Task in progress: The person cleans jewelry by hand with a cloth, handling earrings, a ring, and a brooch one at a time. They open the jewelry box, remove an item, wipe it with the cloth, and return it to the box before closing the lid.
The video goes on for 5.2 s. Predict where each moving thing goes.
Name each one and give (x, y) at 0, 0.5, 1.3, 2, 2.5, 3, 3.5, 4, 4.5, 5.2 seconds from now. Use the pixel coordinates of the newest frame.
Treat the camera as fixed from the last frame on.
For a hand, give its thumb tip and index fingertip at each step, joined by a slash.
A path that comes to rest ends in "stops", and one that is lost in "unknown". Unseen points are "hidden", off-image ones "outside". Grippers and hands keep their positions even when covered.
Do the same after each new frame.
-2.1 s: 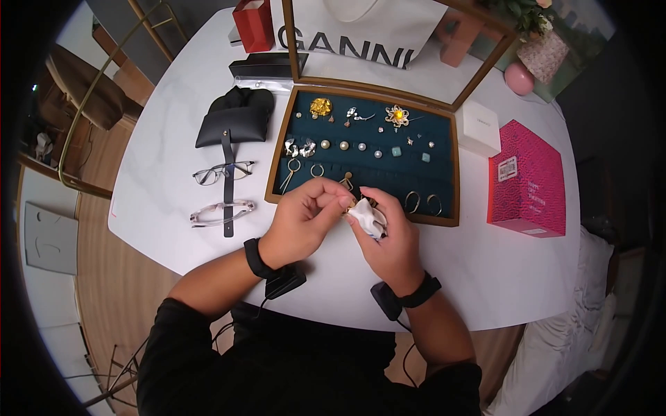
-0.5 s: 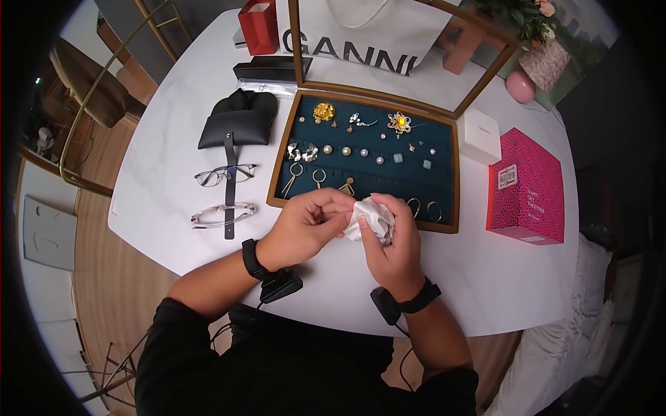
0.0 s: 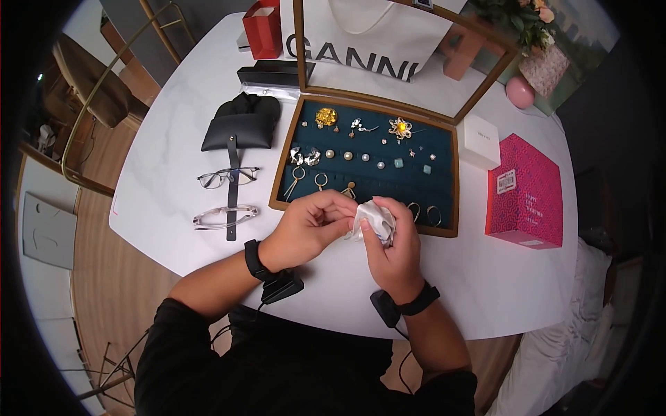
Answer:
white cleaning cloth: (374, 223) (385, 218) (353, 239) (345, 245) stops
square gold drop earring: hidden (360, 229) (337, 198) hidden hidden (336, 188) (336, 191) (337, 191) (339, 190) hidden
left hand: (350, 225)/(358, 212) (350, 233)/(356, 223) (334, 191)/(336, 179) (335, 199)/(339, 191) (332, 192)/(332, 184) (328, 182)/(328, 178) (329, 182)/(333, 177) (331, 190)/(338, 180) (331, 195)/(338, 178) (351, 195)/(353, 184)
right hand: (362, 225)/(377, 199) (378, 212)/(384, 201) (342, 238)/(341, 234) (334, 247)/(337, 244) (332, 248)/(336, 242) (331, 248)/(335, 241) (331, 249)/(336, 241) (331, 250)/(338, 242) (331, 251)/(338, 243) (329, 251)/(335, 237)

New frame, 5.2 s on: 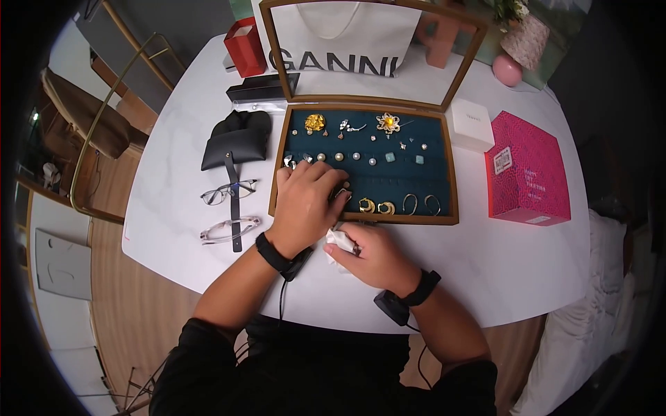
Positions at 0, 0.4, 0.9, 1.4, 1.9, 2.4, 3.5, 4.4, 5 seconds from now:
white cleaning cloth: (340, 243) (340, 245) (351, 236) (364, 228) (363, 230) (371, 225) (372, 219) (383, 213) (386, 214)
square gold drop earring: (344, 193) (347, 196) (349, 203) (352, 212) (351, 216) (350, 219) hidden hidden (346, 193)
left hand: (343, 194)/(344, 183) (340, 191)/(343, 190) (342, 212)/(341, 207) (344, 217)/(344, 208) (345, 217)/(347, 211) (339, 210)/(339, 205) (356, 229)/(363, 221) (336, 204)/(343, 199) (337, 186)/(343, 184)
right hand: (328, 251)/(333, 236) (328, 249)/(332, 240) (335, 239)/(344, 228) (344, 230)/(361, 199) (343, 231)/(355, 195) (356, 220)/(361, 198) (360, 223)/(373, 201) (369, 214)/(383, 198) (372, 213)/(384, 199)

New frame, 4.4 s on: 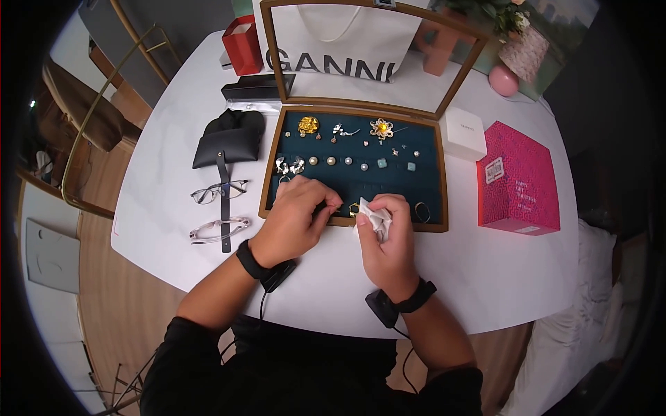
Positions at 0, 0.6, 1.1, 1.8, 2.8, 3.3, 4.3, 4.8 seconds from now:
white cleaning cloth: (374, 219) (376, 221) (372, 222) (375, 219) (386, 206) (386, 206) (387, 214) (384, 219)
chunky gold hoop earring: (354, 209) (354, 209) hidden hidden hidden (368, 209) (368, 206) (368, 199)
left hand: (326, 209)/(334, 204) (328, 191)/(334, 189) (329, 194)/(337, 192) (332, 191)/(337, 183) (350, 213)/(355, 205) (360, 214)/(361, 204) (366, 208)/(363, 201) (367, 209)/(364, 202)
right hand: (360, 220)/(373, 204) (362, 219)/(375, 206) (357, 222)/(370, 207) (362, 218)/(373, 203) (379, 202)/(386, 191) (383, 203)/(386, 192) (372, 209)/(381, 197) (371, 214)/(377, 200)

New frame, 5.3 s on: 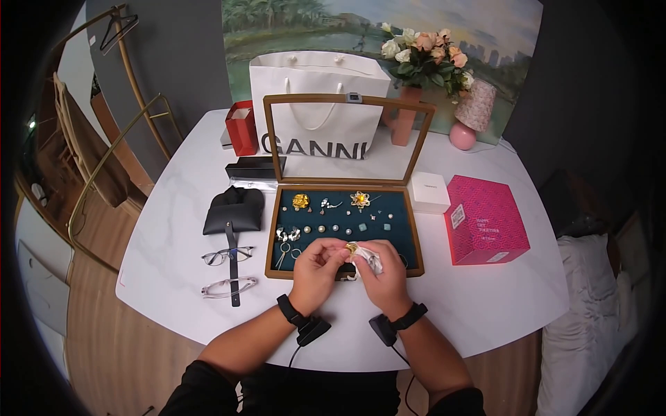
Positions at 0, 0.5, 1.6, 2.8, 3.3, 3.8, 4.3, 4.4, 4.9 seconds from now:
chunky gold hoop earring: (352, 248) (352, 254) (352, 252) (347, 264) hidden hidden hidden hidden hidden
left hand: (344, 251)/(344, 245) (350, 260)/(351, 251) (354, 262)/(352, 258) (342, 264)/(341, 261) (341, 263)/(343, 256) (345, 268)/(348, 264) stops
right hand: (357, 257)/(361, 246) (359, 259)/(361, 248) (360, 256)/(364, 246) (360, 265)/(367, 262) (359, 263)/(363, 259) (358, 266)/(364, 264) (363, 266)/(368, 263) (362, 268)/(368, 264) (360, 261)/(363, 258)

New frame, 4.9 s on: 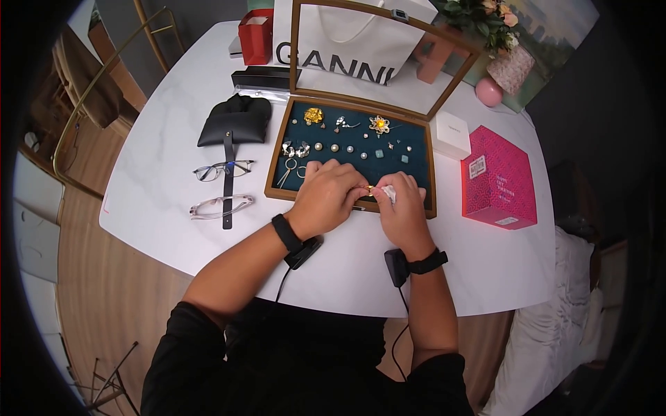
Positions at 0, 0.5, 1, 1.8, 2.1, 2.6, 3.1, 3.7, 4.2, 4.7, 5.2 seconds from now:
white cleaning cloth: (388, 194) (384, 205) (375, 214) (380, 207) (379, 207) (385, 200) (384, 200) (379, 196) (375, 199) (386, 223) (388, 229)
chunky gold hoop earring: (370, 190) (379, 196) (376, 185) (374, 183) (372, 182) (379, 189) (374, 186) (370, 182) (369, 173) (374, 186) (373, 188)
left hand: (360, 192)/(361, 188) (372, 199)/(373, 198) (364, 185)/(367, 182) (372, 193)/(373, 185) (371, 191)/(375, 183) (367, 193)/(376, 182) (363, 189)/(373, 178) (371, 195)/(373, 182) (367, 184)/(365, 168) (370, 197)/(369, 170) (355, 177)/(356, 157)
right hand: (376, 191)/(380, 187) (387, 182)/(379, 179) (386, 183)/(372, 179) (383, 186)/(378, 173) (381, 186)/(377, 172) (399, 182)/(381, 165) (383, 186)/(385, 179) (386, 184)/(382, 178) (388, 183)/(383, 180) (377, 186)/(379, 182) (380, 191)/(384, 184)

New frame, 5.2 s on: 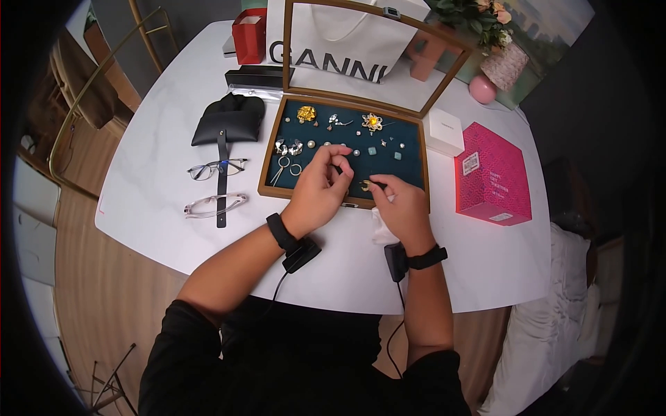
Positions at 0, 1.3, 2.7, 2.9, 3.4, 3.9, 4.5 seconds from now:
white cleaning cloth: (382, 226) (393, 210) (377, 223) (384, 203) (368, 223) (377, 216) (386, 216)
thin oval hoop earring: hidden (375, 181) (383, 217) (384, 213) (374, 189) (380, 203) (378, 216)
left hand: (348, 174)/(348, 154) (365, 190)/(365, 181) (372, 221)/(375, 220) (376, 222)/(379, 220) (368, 202)/(370, 197) (374, 218)/(371, 216) (373, 217)/(368, 223)
right hand: (373, 188)/(377, 181) (385, 178)/(387, 173) (377, 180)/(376, 179) (369, 181)/(367, 180) (370, 184)/(367, 175) (391, 172)/(382, 168) (382, 184)/(382, 177)

